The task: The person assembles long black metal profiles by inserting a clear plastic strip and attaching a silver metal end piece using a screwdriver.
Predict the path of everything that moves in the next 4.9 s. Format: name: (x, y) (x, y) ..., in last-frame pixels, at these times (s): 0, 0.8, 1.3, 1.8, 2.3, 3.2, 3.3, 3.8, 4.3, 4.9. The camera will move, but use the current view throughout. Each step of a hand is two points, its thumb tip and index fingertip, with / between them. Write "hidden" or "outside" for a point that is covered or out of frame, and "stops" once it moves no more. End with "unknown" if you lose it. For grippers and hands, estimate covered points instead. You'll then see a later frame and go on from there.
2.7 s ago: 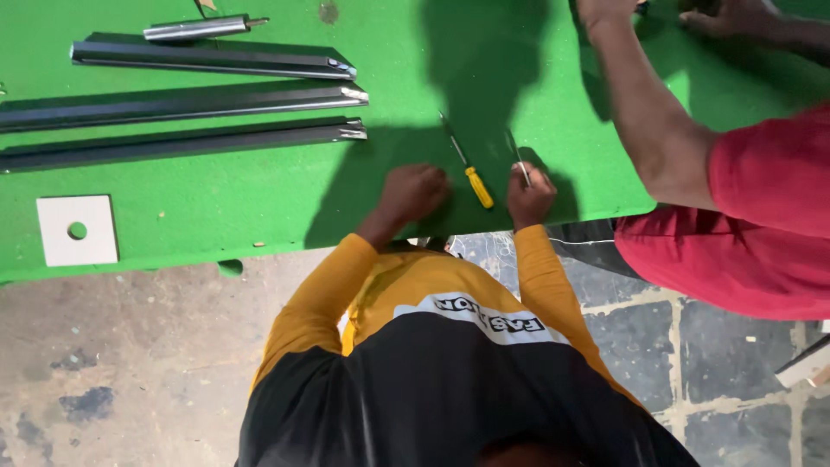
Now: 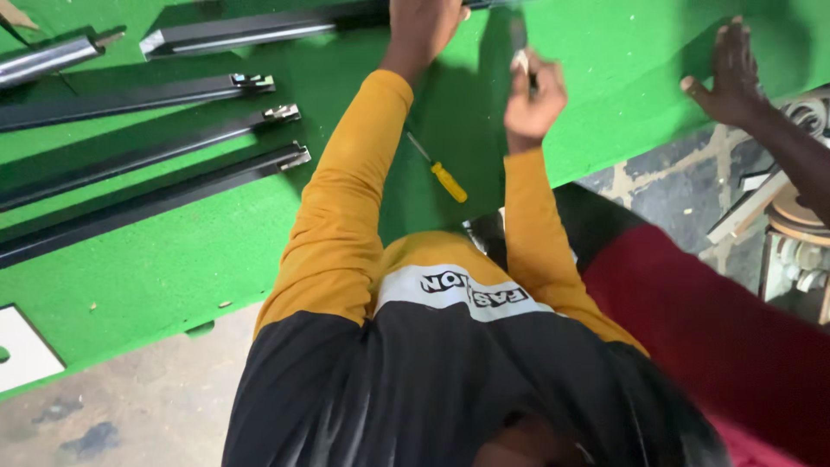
black metal profile: hidden (348, 82) (347, 83) (359, 103) (359, 71) (449, 75) (447, 75) (346, 54) (360, 56) (355, 42)
small knife with pale handle: (521, 54) (532, 142) (532, 142) (532, 142) (532, 142) (526, 112) (513, 120) (468, 116) (475, 116) (478, 102)
right hand: (521, 72)/(525, 57) (538, 108)/(526, 115) (564, 90)/(564, 96) unknown

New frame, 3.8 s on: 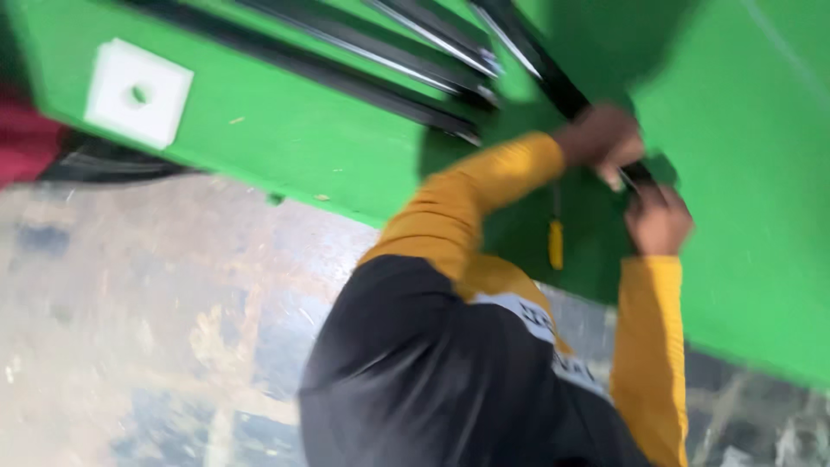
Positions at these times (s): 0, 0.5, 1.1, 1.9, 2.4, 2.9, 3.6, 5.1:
black metal profile: (547, 75) (556, 85) (557, 74) (554, 65) (542, 46) (545, 68) stops
small knife with pale handle: (630, 184) (636, 187) (641, 179) (648, 206) (648, 239) (645, 237) (632, 214) (740, 299)
left hand: (609, 184)/(618, 156) (628, 185)/(633, 154) (635, 173)/(637, 150) (625, 153)/(622, 131) (595, 114)/(595, 93) (519, 58)/(513, 34) (494, 228)/(486, 194) (472, 255)/(466, 238)
right hand: (638, 194)/(638, 186) (646, 187)/(644, 184) (652, 179)/(647, 175) (654, 214)/(655, 213) (647, 236)/(649, 235) (645, 236)/(646, 236) (637, 201)/(641, 205) (548, 190)/(557, 180)

